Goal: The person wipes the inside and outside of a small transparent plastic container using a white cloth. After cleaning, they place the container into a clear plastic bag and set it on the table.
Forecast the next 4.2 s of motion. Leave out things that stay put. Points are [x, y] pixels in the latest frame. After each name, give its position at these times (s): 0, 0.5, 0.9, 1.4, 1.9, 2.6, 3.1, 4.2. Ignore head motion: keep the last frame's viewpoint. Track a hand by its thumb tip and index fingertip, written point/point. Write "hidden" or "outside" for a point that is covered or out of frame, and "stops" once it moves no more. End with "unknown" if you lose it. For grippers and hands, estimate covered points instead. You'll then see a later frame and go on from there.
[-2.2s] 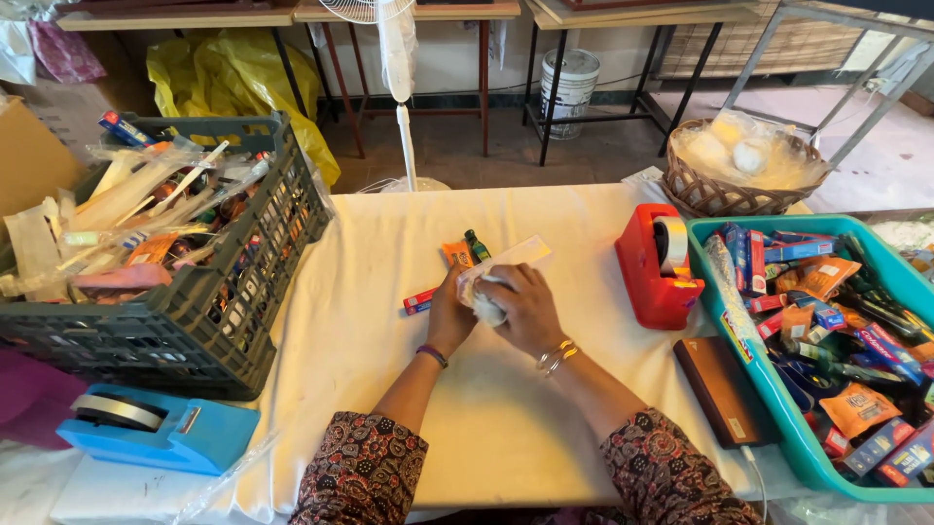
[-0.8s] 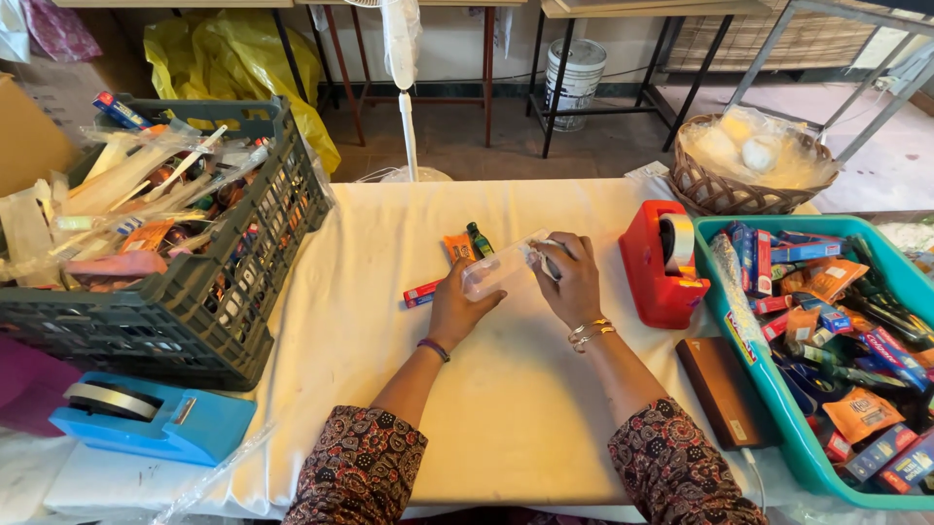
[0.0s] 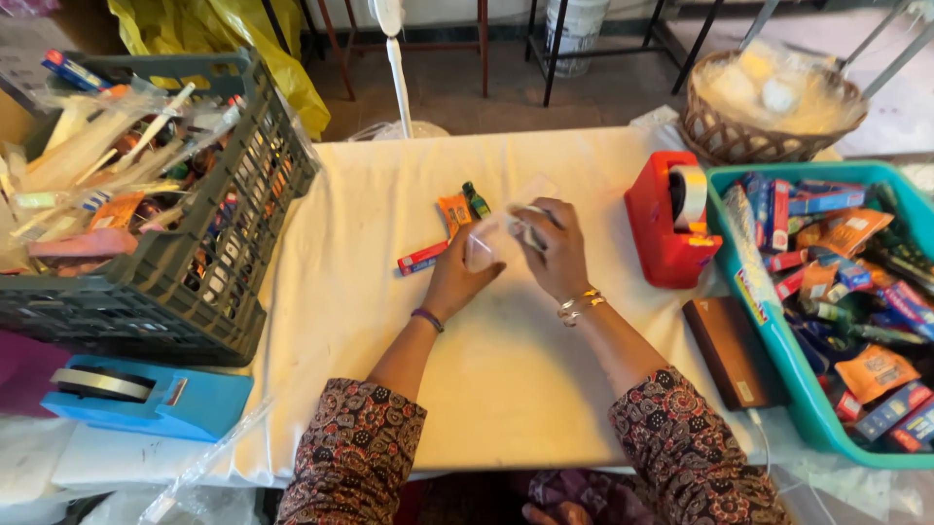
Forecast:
white cloth: [527, 227] [550, 212] [530, 231] [516, 237] [514, 242] [555, 216] [553, 220] [525, 241]
right hand: [518, 233]/[518, 211] [539, 214]/[544, 200] [519, 234]/[521, 214] [515, 245]/[510, 224] [515, 248]/[510, 227] [547, 213]/[554, 203] [548, 226]/[549, 205] [517, 251]/[518, 228]

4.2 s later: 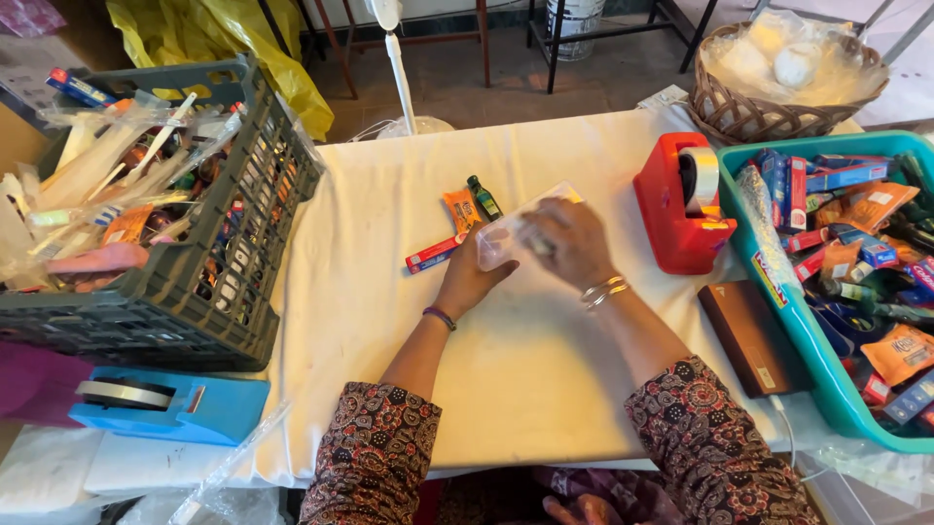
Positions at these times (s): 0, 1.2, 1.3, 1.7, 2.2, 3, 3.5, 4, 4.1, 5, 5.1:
white cloth: [530, 236] [539, 231] [566, 214] [502, 251] [489, 258] [475, 256] [482, 251] [554, 208] [569, 204] [490, 250] [516, 231]
left hand: [516, 264]/[494, 223] [518, 264]/[496, 226] [519, 265]/[495, 226] [514, 268]/[496, 227] [513, 269]/[495, 228] [448, 225]/[458, 212] [464, 226]/[470, 214] [525, 277]/[469, 197] [524, 294]/[489, 208] [520, 273]/[505, 245] [524, 267]/[498, 233]
right hand: [522, 247]/[522, 224] [531, 235]/[536, 217] [550, 215]/[559, 203] [505, 262]/[501, 239] [497, 267]/[489, 242] [481, 277]/[466, 243] [491, 262]/[479, 235] [550, 215]/[547, 194] [561, 209]/[562, 191] [490, 266]/[480, 243] [521, 243]/[510, 222]

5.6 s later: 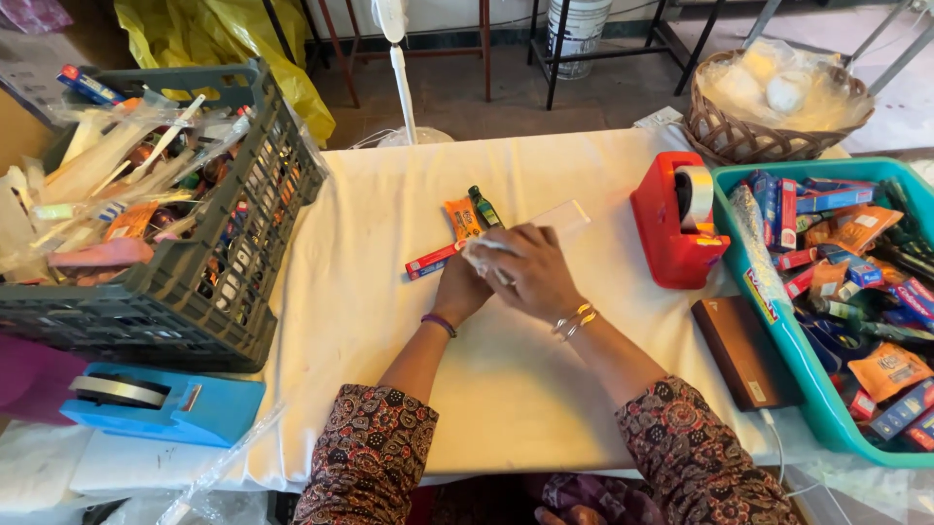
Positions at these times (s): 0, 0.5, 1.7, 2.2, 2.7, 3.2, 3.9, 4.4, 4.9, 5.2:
white cloth: [483, 255] [496, 245] [505, 241] [543, 223] [554, 214] [583, 201] [539, 226] [484, 255] [542, 233] [505, 241]
left hand: [508, 273]/[500, 253] [515, 274]/[501, 240] [517, 276]/[501, 238] [520, 275]/[500, 238] [520, 276]/[500, 239] [524, 276]/[503, 241] [527, 278]/[508, 241] [513, 278]/[503, 255] [527, 276]/[510, 240] [523, 277]/[506, 243]
right hand: [491, 270]/[478, 252] [503, 254]/[495, 234] [506, 251]/[500, 230] [542, 228]/[536, 212] [554, 223]/[550, 209] [586, 202]/[582, 192] [541, 238]/[534, 221] [491, 267]/[480, 251] [535, 241]/[529, 228] [507, 258]/[499, 245]

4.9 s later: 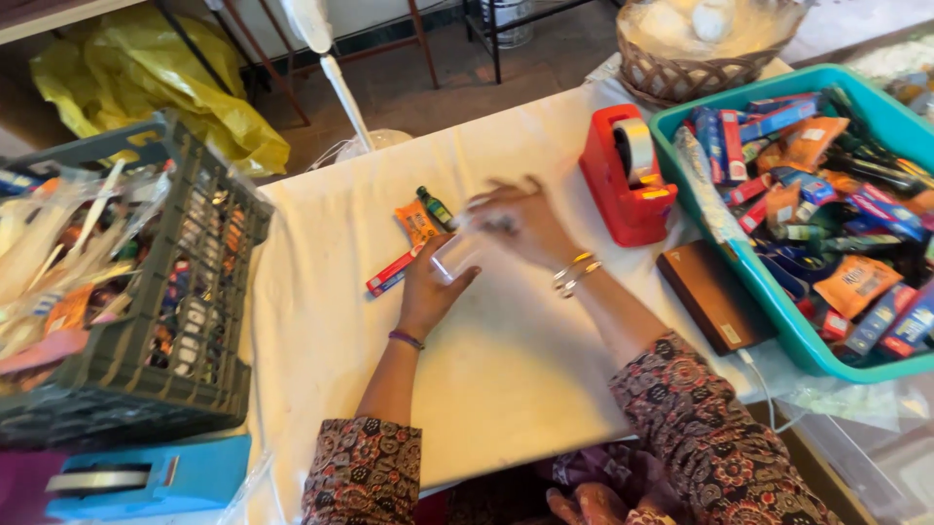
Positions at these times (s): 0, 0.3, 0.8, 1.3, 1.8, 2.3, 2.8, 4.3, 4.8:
transparent plastic container: [482, 241] [481, 237] [468, 244] [468, 237] [456, 237] [504, 237] [438, 246] [401, 239] [402, 236]
white cloth: [483, 222] [445, 241] [499, 183] [503, 184] [494, 192] [521, 174] [426, 262] [410, 276] [426, 261]
left hand: [479, 269]/[454, 236] [477, 270]/[452, 240] [414, 239]/[396, 219] [411, 238]/[418, 227] [403, 236]/[413, 230] [482, 257]/[460, 232] [391, 246]/[393, 231] [365, 245]/[367, 242] [361, 241]/[358, 240]
right hand: [477, 232]/[469, 221] [450, 258]/[440, 246] [517, 178]/[504, 177] [518, 187]/[513, 198] [508, 192]/[492, 188] [521, 182]/[508, 180] [437, 299]/[410, 270] [448, 279]/[420, 272] [458, 264]/[433, 253]

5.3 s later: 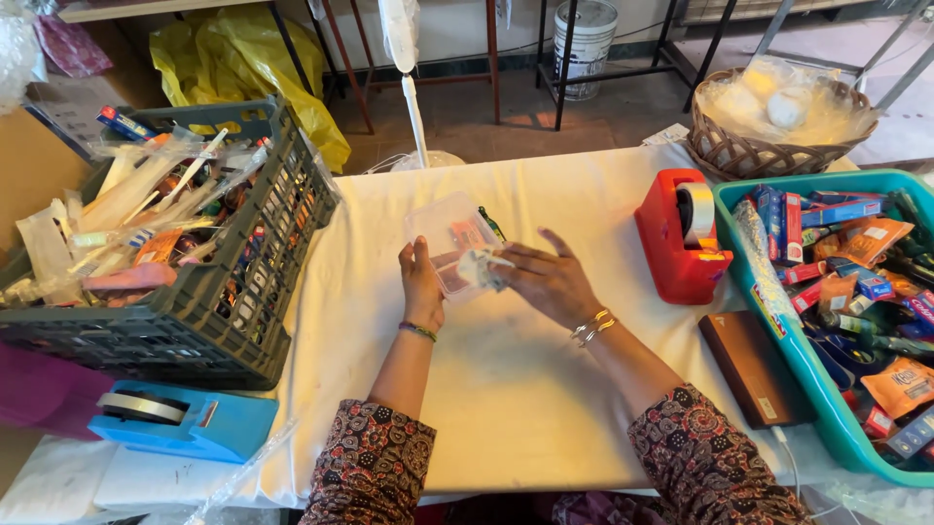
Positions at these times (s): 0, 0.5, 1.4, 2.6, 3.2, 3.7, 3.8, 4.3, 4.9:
transparent plastic container: [458, 245] [480, 245] [512, 250] [511, 248] [518, 250] [518, 249] [518, 250] [520, 256] [529, 258]
white cloth: [485, 268] [538, 248] [487, 288] [490, 276] [512, 267] [482, 276] [489, 282] [472, 300] [487, 291]
left hand: [422, 241]/[420, 243] [429, 235]/[430, 229] [484, 274]/[473, 248] [491, 278]/[472, 244] [508, 284]/[495, 249] [494, 287]/[475, 249] [494, 287]/[498, 270] [505, 291]/[493, 262] [512, 296]/[498, 262]
right hand: [510, 277]/[495, 266] [528, 271]/[530, 242] [489, 320]/[469, 287] [501, 306]/[481, 275] [512, 296]/[508, 269] [492, 306]/[478, 282] [493, 290]/[484, 274] [486, 299]/[482, 261] [500, 283]/[493, 254]

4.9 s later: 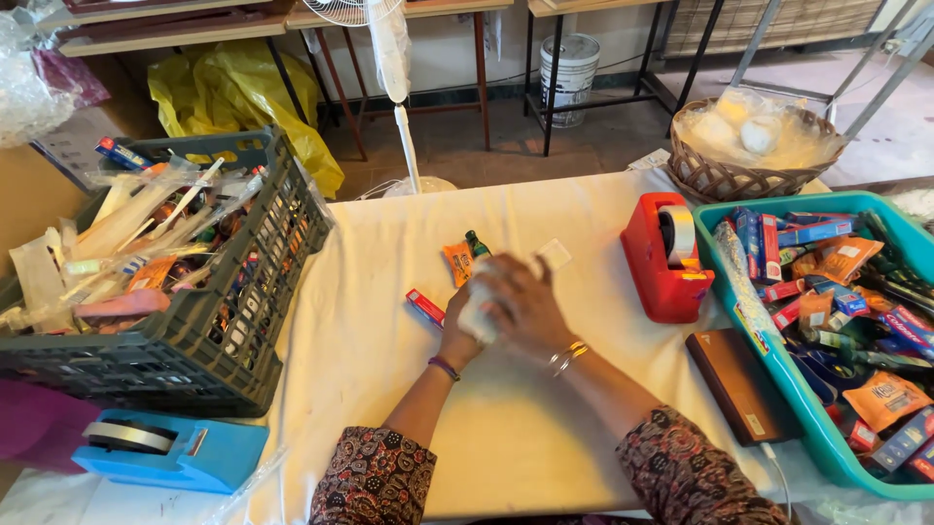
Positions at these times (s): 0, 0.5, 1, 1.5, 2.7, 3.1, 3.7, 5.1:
white cloth: [479, 306] [524, 267] [540, 267] [530, 274] [496, 290] [464, 303] [468, 304] [514, 274]
right hand: [491, 299]/[484, 271] [538, 270]/[523, 245] [560, 268]/[541, 257] [543, 269]/[529, 263] [519, 290]/[505, 283] [484, 312]/[479, 293] [489, 310]/[481, 292] [519, 280]/[515, 264]

